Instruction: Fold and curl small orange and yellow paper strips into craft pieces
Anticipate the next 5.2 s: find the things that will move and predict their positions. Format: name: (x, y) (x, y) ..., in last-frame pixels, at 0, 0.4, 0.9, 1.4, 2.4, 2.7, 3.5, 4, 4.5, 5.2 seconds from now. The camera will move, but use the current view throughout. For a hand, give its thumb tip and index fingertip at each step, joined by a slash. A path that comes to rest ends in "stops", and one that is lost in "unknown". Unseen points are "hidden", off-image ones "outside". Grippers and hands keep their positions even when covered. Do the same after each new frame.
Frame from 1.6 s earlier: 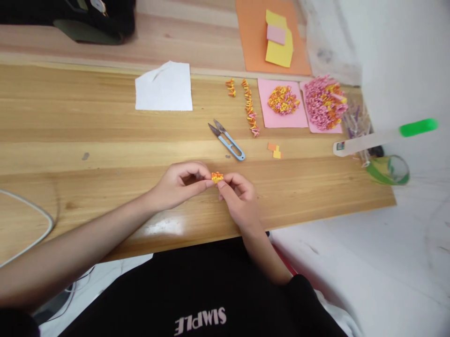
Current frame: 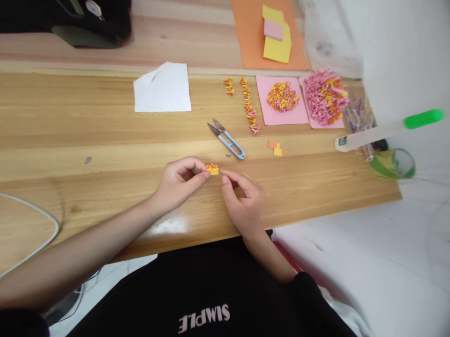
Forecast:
left hand: (213, 173)/(206, 176) (214, 175)/(210, 176) (215, 176)/(215, 178) (215, 176)/(215, 179) (215, 179)/(217, 181) (216, 180)/(216, 183) unknown

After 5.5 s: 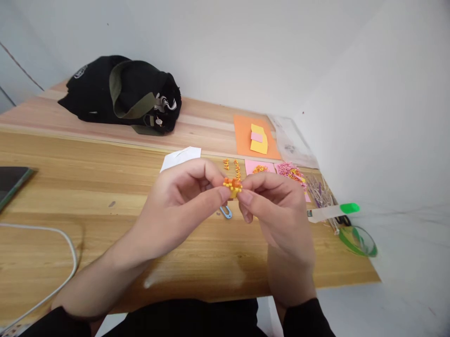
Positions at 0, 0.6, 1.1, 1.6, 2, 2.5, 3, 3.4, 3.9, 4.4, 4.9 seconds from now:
small orange and yellow folded paper piece: (233, 187) (234, 181) (235, 181) (239, 181) (238, 175) (236, 169) (237, 170) (239, 175) (239, 171) (237, 166) (247, 160)
left hand: (233, 187)/(224, 197) (236, 185)/(229, 188) (247, 193)/(235, 186) (251, 190)/(230, 187) (232, 182)/(236, 185) (230, 179)/(241, 182) (231, 179)/(241, 180) (237, 185)/(237, 182) (235, 178)/(233, 179) (228, 174)/(232, 176) (234, 173)/(245, 172)
right hand: (235, 193)/(240, 197) (235, 183)/(238, 194) (238, 181)/(240, 194) (240, 183)/(244, 190) (235, 182)/(241, 187) (237, 177)/(235, 181) (238, 175)/(237, 179) (236, 180)/(239, 182) (240, 180)/(239, 185) (237, 178)/(234, 182) (244, 172)/(238, 172)

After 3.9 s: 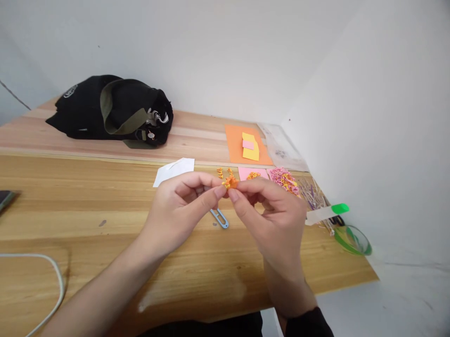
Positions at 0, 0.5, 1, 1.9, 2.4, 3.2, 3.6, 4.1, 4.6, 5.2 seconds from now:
small orange and yellow folded paper piece: (230, 183) (228, 177) (237, 172) (245, 177) (215, 197) (217, 208) (213, 207) stops
left hand: (226, 189)/(225, 191) (219, 186)/(223, 188) (225, 185)/(235, 183) (230, 195)/(248, 190) (218, 205)/(214, 208) (222, 212)/(216, 213) (216, 210)/(213, 211) (211, 212)/(213, 212) stops
right hand: (231, 191)/(231, 196) (229, 190)/(226, 194) (235, 183)/(229, 184) (241, 186)/(244, 188) (214, 205)/(218, 209) (217, 207)/(217, 215) (215, 211)/(212, 214) (215, 213)/(210, 214) (217, 213)/(212, 216) (214, 213)/(212, 211)

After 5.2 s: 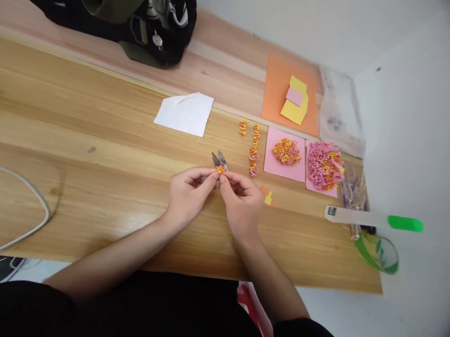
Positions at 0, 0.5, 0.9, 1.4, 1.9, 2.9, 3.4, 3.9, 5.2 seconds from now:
small orange and yellow folded paper piece: (221, 170) (221, 171) (219, 170) (221, 167) (223, 166) (218, 166) (214, 164) (218, 168) (224, 174)
left hand: (220, 174)/(221, 174) (220, 176)/(221, 175) (217, 173)/(219, 173) (220, 176)/(225, 174) (218, 177)/(222, 175) (222, 174)/(217, 173) (222, 171)/(218, 174) (226, 176)/(220, 178) (230, 180)/(224, 191)
right hand: (221, 177)/(220, 174) (223, 178)/(219, 176) (220, 179)/(213, 173) (223, 178)/(215, 172) (223, 173)/(223, 171) (223, 174)/(218, 172) (230, 176)/(221, 169) (229, 176)/(222, 173) (229, 171)/(227, 178)

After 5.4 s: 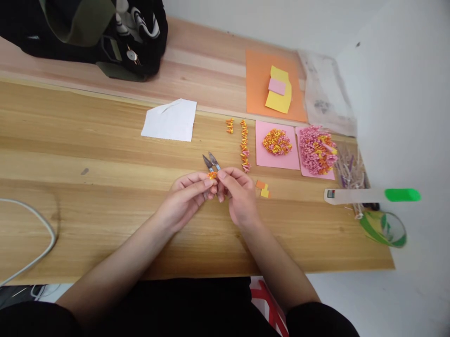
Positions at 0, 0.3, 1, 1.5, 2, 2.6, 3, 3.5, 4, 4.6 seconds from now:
small orange and yellow folded paper piece: (212, 175) (215, 179) (216, 186) (215, 185) (200, 168) (192, 162) (193, 163) (195, 162) (196, 164) (198, 167)
left hand: (218, 180)/(215, 190) (223, 187)/(216, 188) (223, 193)/(217, 192) (227, 194)/(217, 193) (209, 176)/(201, 175) (197, 166)/(195, 166) (197, 166)/(195, 164) (197, 169)/(197, 168) (196, 168)/(198, 169) (197, 168)/(198, 173)
right hand: (217, 171)/(218, 179) (220, 169)/(219, 179) (223, 167)/(219, 177) (223, 168)/(218, 178) (223, 167)/(218, 177) (205, 171)/(206, 176) (194, 175)/(195, 176) (197, 174)/(196, 177) stops

